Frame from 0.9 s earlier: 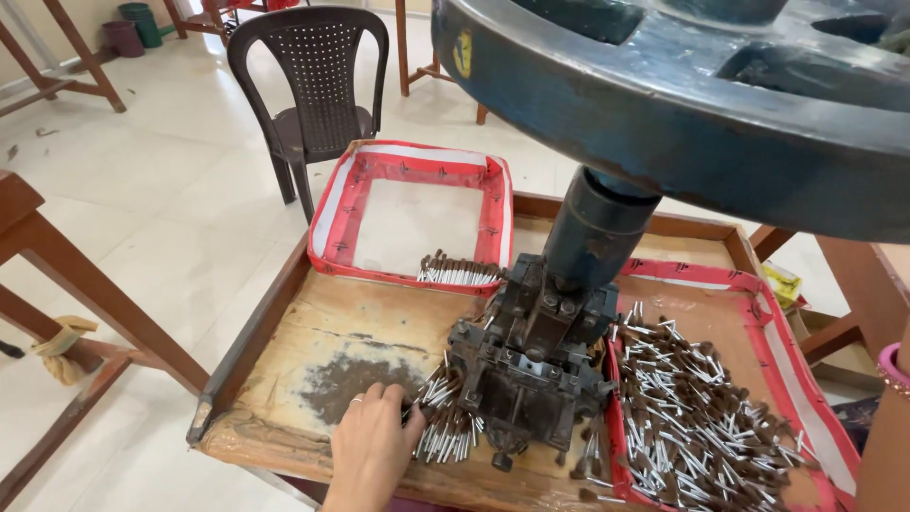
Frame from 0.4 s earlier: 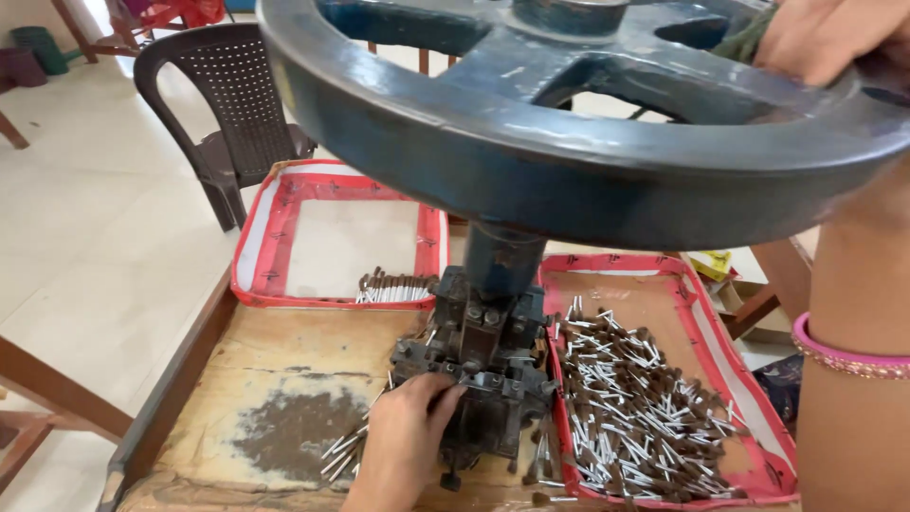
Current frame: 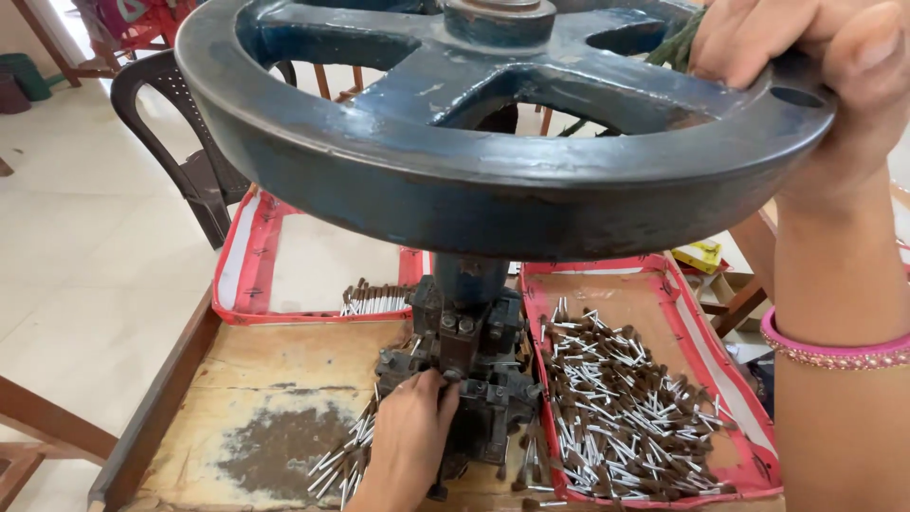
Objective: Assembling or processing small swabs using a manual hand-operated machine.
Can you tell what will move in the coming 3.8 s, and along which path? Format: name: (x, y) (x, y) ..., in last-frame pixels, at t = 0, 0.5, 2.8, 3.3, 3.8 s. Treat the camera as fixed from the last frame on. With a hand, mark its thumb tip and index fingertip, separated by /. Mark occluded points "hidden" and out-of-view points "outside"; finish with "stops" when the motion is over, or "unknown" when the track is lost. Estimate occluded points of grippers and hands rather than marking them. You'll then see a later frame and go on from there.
left hand: (455, 392)/(438, 392) (449, 401)/(433, 389) (322, 446)/(325, 426) (449, 391)/(429, 391) (429, 423)/(438, 393)

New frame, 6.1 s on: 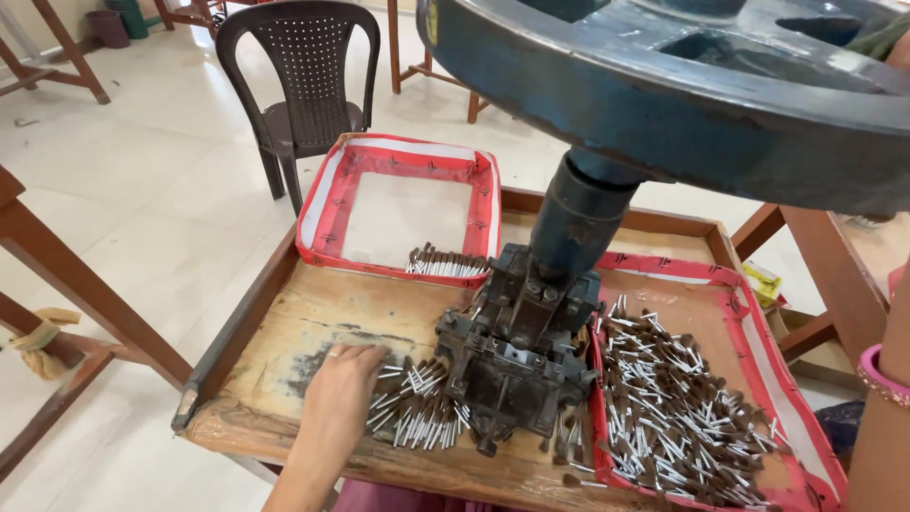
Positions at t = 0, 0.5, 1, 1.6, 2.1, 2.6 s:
blue metal press flywheel: hidden hidden (670, 54) (670, 56) (686, 58) (671, 82)
brown-tipped white swab: hidden (403, 377) (508, 347) hidden hidden hidden
left hand: (376, 365)/(379, 349) (418, 374)/(423, 353) (510, 349)/(497, 348) (495, 383)/(510, 358) (489, 385)/(514, 357) (517, 404)/(516, 363)

